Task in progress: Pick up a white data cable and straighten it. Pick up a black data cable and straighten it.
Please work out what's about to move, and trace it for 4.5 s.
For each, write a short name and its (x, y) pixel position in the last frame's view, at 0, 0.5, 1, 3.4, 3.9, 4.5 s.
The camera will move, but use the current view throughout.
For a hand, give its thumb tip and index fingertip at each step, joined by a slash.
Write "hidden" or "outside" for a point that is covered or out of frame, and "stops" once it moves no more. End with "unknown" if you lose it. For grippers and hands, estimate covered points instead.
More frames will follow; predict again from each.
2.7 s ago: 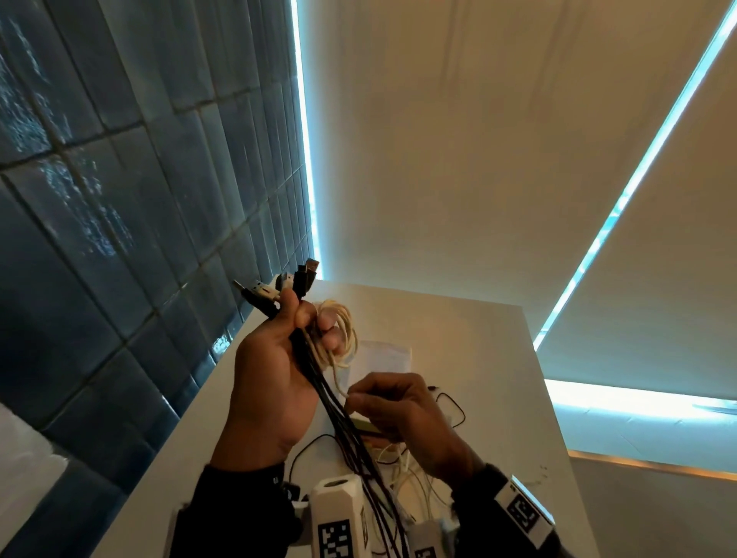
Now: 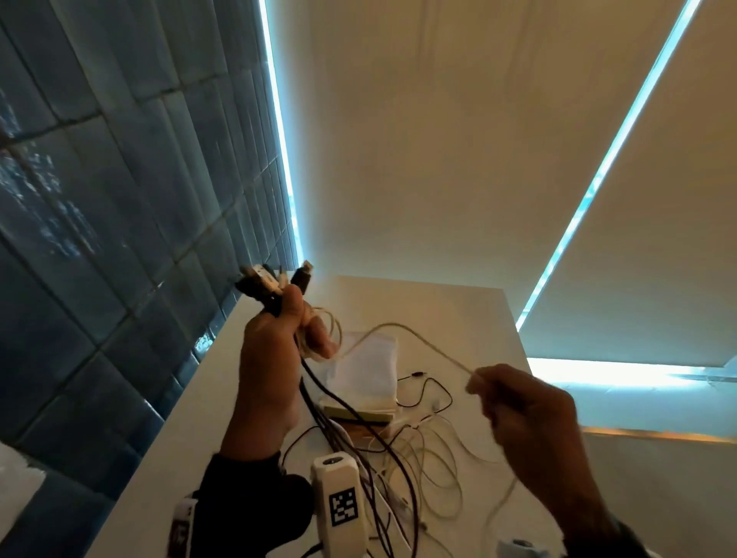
bundle of black and white cables: (302, 374) hidden hidden hidden (295, 399) (282, 405)

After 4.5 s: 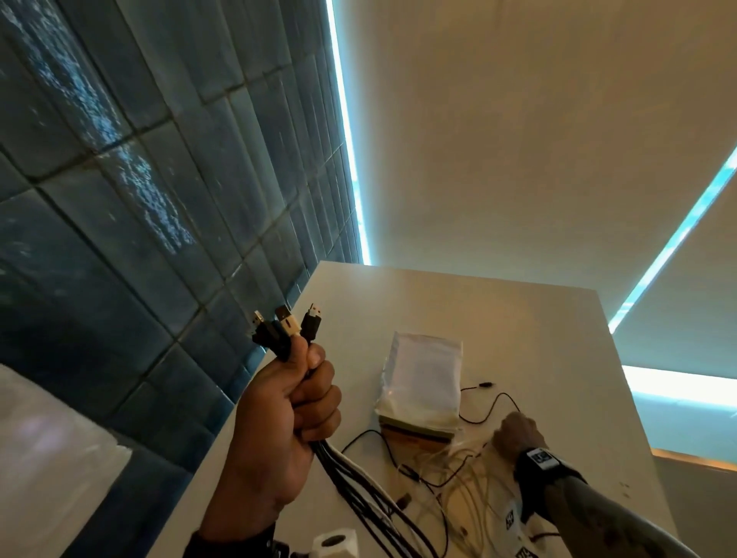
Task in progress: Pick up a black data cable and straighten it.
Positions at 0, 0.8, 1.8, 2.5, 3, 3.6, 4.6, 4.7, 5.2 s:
bundle of black and white cables: (319, 445) (393, 422) (400, 418) (358, 417) (379, 406) (312, 397) (347, 403) (345, 405) (401, 433)
white data cable: (480, 452) (486, 402) (420, 412) (414, 445) (392, 461) hidden hidden hidden hidden
thin black data cable: (507, 396) (507, 396) (507, 396) (507, 396) (507, 396) (507, 396) (497, 466) (498, 472) (489, 430)
left hand: (297, 338)/(313, 367) (409, 332)/(423, 349) (396, 314)/(416, 345) (338, 304)/(357, 351) (359, 294)/(385, 334) (264, 295)/(271, 328) (321, 295)/(334, 334) (325, 297)/(336, 335) (424, 320)/(426, 341)
right hand: (495, 428)/(506, 426) (483, 335)/(475, 348) (429, 389)/(427, 413) (436, 425)/(440, 455) (389, 395)/(364, 383) outside (526, 476)/(536, 481) (533, 463)/(540, 468) (489, 332)/(482, 322)

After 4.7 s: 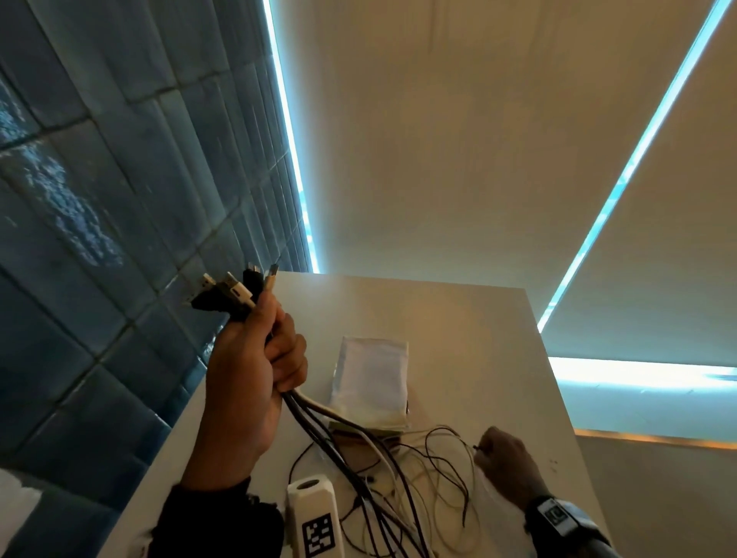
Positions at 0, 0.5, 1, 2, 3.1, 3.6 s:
bundle of black and white cables: (290, 398) (346, 421) (326, 429) (267, 420) (247, 408) (233, 418)
thin black data cable: (443, 457) (426, 417) (334, 365) (359, 432) (320, 412) (328, 429)
left hand: (267, 294)/(279, 329) (365, 311)/(368, 332) (320, 321)/(337, 328) (242, 301)/(239, 347) (230, 298)/(227, 343) (203, 308)/(203, 347)
right hand: (475, 447)/(482, 451) (426, 321)/(420, 313) (355, 347)/(354, 334) (406, 413)/(407, 434) (378, 396)/(374, 413) (382, 399)/(384, 412)

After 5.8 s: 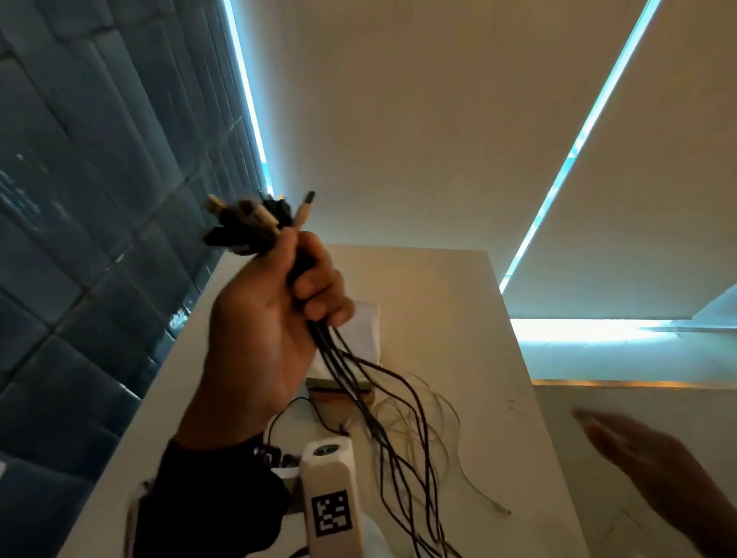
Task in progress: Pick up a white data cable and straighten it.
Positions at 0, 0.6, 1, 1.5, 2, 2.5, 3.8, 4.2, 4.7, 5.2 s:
bundle of black and white cables: hidden (305, 340) (296, 348) (286, 357) (289, 364) (291, 363) (333, 394) (325, 387) (311, 366) (254, 345)
white data cable: (397, 443) (397, 443) (397, 443) (397, 443) (397, 443) (400, 475) (374, 384) (374, 381) (335, 316) (336, 385)

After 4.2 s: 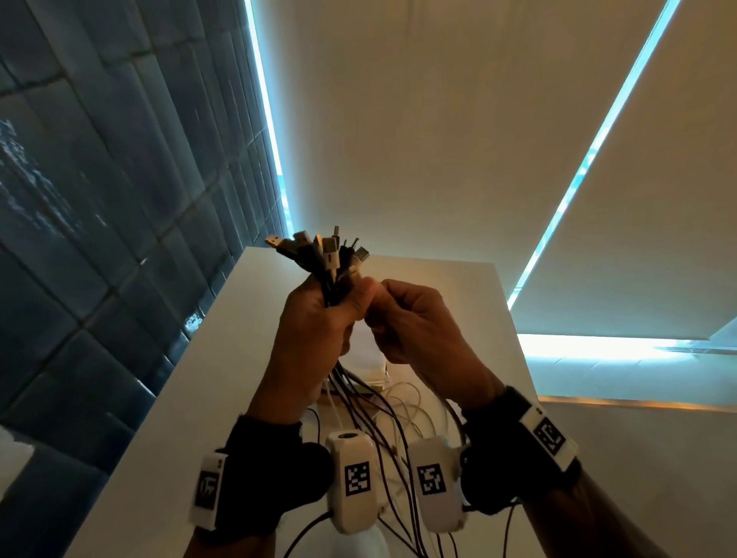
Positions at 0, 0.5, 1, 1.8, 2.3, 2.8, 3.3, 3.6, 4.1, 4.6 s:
bundle of black and white cables: (339, 374) (326, 354) (279, 329) (267, 299) (281, 340) (268, 346) (313, 358) (327, 369) (332, 358) (294, 343)
white data cable: (383, 368) (350, 308) (350, 364) (384, 370) (344, 379) (325, 378) hidden hidden hidden hidden
white data cable: (412, 414) (412, 414) (412, 414) (412, 414) (412, 414) (398, 396) (378, 360) (367, 362) (374, 376) (338, 345)
left hand: (369, 283)/(363, 299) (321, 247)/(341, 279) (213, 207)/(239, 255) (210, 184)/(219, 217) (244, 231)/(259, 263) (235, 243)/(250, 276) (330, 272)/(338, 293) (360, 279)/(352, 292) (341, 267)/(355, 296) (276, 242)/(277, 287)
right hand: (372, 288)/(367, 321) (367, 313)/(364, 342) (391, 401)/(394, 427) (439, 386)/(443, 438) (412, 454)/(418, 469) (390, 435)/(390, 430) (377, 314)/(364, 320) (363, 285)/(361, 287) (354, 306)/(352, 318) (369, 361)/(367, 379)

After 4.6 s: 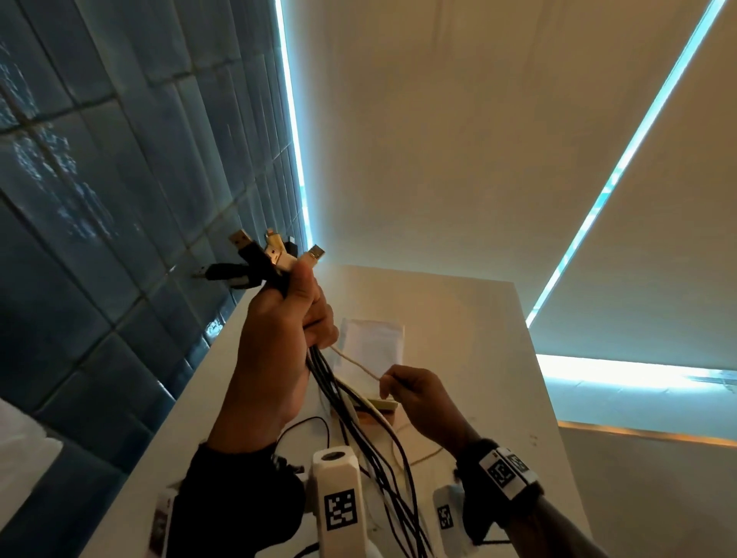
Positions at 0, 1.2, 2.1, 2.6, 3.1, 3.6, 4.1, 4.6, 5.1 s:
bundle of black and white cables: (318, 362) (339, 353) (256, 347) (330, 372) (302, 355) (281, 360) (289, 358) (304, 361) (323, 362)
white data cable: (368, 373) (377, 345) (351, 393) (390, 291) (339, 359) (314, 346) (320, 339) (326, 353) (315, 317)
left hand: (305, 262)/(305, 307) (320, 251)/(334, 286) (200, 235)/(218, 277) (318, 268)/(338, 280) (276, 260)/(279, 295) (253, 273)/(259, 302) (266, 276)/(273, 306) (286, 273)/(291, 305) (311, 272)/(330, 295)
right hand: (386, 379)/(383, 398) (399, 352)/(393, 376) (430, 441)/(434, 465) (407, 314)/(398, 329) (357, 372)/(365, 399) (367, 451)/(369, 448) (368, 466)/(377, 464) (371, 373)/(366, 388) (330, 339)/(325, 364)

